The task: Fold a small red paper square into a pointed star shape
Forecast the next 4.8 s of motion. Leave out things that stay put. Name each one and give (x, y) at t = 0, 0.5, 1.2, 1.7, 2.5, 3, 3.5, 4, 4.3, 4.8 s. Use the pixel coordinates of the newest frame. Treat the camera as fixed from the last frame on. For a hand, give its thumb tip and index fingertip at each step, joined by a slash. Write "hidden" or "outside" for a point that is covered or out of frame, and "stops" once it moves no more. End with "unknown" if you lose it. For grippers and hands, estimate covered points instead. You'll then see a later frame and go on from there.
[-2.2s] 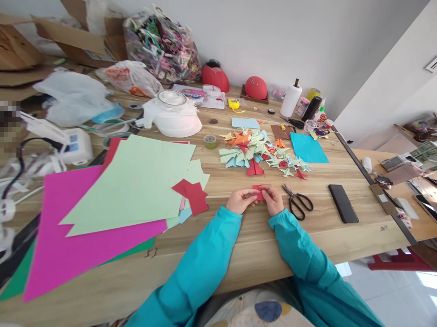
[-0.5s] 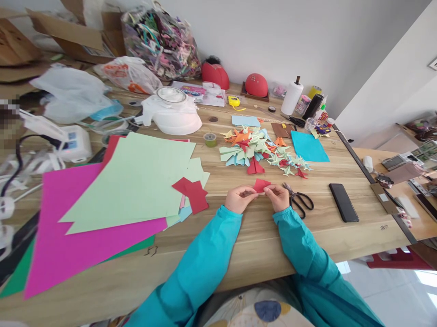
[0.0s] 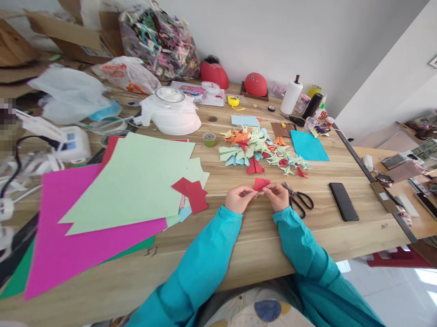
right hand: (263, 189)/(265, 188) (265, 187)/(268, 189) (264, 187)/(268, 188) (263, 188)/(267, 189) (264, 188)/(267, 189) (263, 189)/(266, 190) (265, 187)/(268, 189) (262, 190)/(265, 192) (268, 186)/(269, 186) (261, 191)/(262, 199)

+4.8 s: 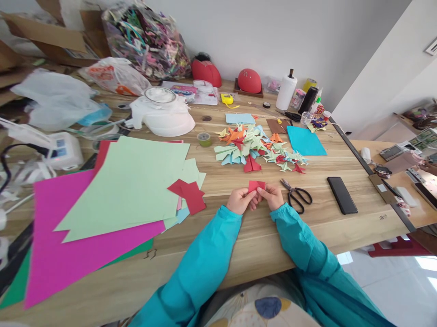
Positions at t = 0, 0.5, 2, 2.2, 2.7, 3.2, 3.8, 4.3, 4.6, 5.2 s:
left hand: (259, 191)/(257, 199) (260, 192)/(257, 199) (255, 188)/(248, 203) (253, 185)/(249, 201) (257, 192)/(254, 202) (253, 190)/(249, 199) (252, 191)/(247, 201) (251, 185)/(250, 189) (251, 185)/(250, 192) (253, 186)/(252, 185)
right hand: (259, 189)/(260, 197) (258, 189)/(259, 197) (258, 189)/(267, 201) (258, 188)/(267, 200) (255, 189)/(258, 200) (260, 185)/(263, 202) (257, 187)/(260, 204) (261, 185)/(254, 200) (256, 190)/(254, 188) (259, 190)/(256, 184)

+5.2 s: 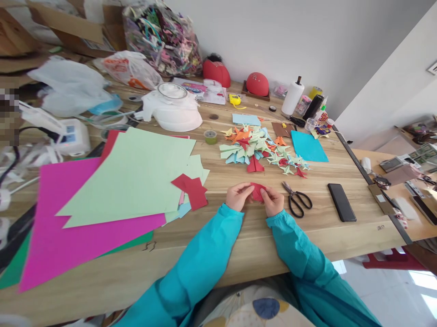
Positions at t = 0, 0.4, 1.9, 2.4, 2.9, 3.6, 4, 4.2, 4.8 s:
left hand: (256, 187)/(254, 185) (252, 184)/(253, 185) (258, 188)/(257, 190) (257, 188)/(257, 190) (259, 189)/(256, 194) (254, 186)/(255, 191) (252, 183)/(254, 192) (254, 185)/(254, 192) (261, 192)/(259, 193)
right hand: (261, 191)/(258, 185) (258, 196)/(253, 191) (257, 191)/(256, 196) (256, 193)/(256, 197) (256, 194)/(256, 197) (256, 194)/(256, 197) (255, 195)/(255, 198) (255, 196)/(254, 199) (264, 189)/(263, 192)

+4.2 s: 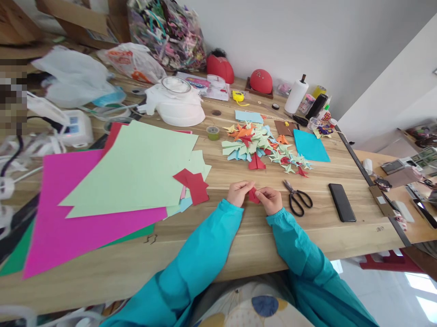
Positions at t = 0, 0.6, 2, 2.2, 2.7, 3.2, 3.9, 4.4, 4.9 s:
small red paper square: (253, 194) (263, 193) (267, 197) (268, 196) (270, 195) (269, 195) (267, 191) stops
left hand: (255, 182)/(255, 190) (262, 190)/(260, 191) (266, 196)/(265, 200) (266, 195)/(265, 201) (265, 195)/(264, 199) (263, 195)/(264, 197) (260, 190)/(260, 193) (261, 190)/(264, 190) (262, 192)/(262, 193)
right hand: (256, 193)/(255, 196) (265, 187)/(264, 190) (266, 186)/(269, 196) (267, 185)/(271, 195) (270, 183)/(273, 192) (271, 183)/(275, 192) (275, 181)/(270, 189) (262, 191)/(264, 189) (261, 192)/(263, 193)

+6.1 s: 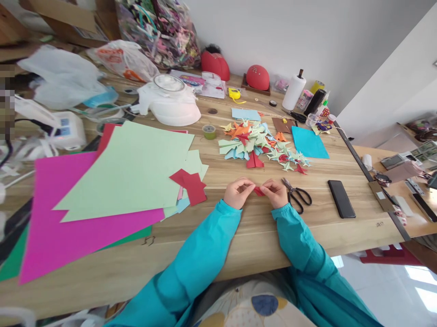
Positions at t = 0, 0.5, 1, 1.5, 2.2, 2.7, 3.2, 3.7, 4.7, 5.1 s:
small red paper square: (259, 191) (255, 196) (253, 196) (251, 195) (262, 194) (257, 184) (256, 191) (258, 187) (256, 188) (256, 191)
right hand: (261, 187)/(262, 189) (256, 192)/(258, 196) (254, 193)/(259, 199) (255, 192)/(259, 199) (261, 186)/(263, 190) (260, 187)/(261, 186) (260, 188)/(260, 186) (261, 186)/(264, 183) (260, 187)/(260, 183) (260, 188)/(261, 187)

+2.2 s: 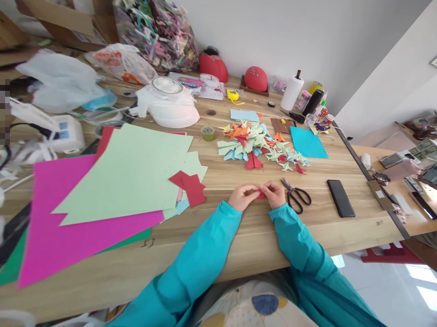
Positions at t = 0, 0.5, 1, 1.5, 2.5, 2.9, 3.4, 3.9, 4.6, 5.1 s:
small red paper square: (261, 194) (257, 185) (255, 191) (257, 187) (256, 189) (256, 192) (259, 185) (257, 186) (258, 190) (260, 191)
left hand: (261, 192)/(261, 192) (258, 188)/(256, 183) (255, 187)/(256, 184) (256, 187)/(253, 180) (258, 188)/(256, 182) (256, 188)/(256, 185) (260, 191)/(252, 182) (261, 194)/(258, 184) (257, 189)/(256, 187) (258, 189)/(256, 188)

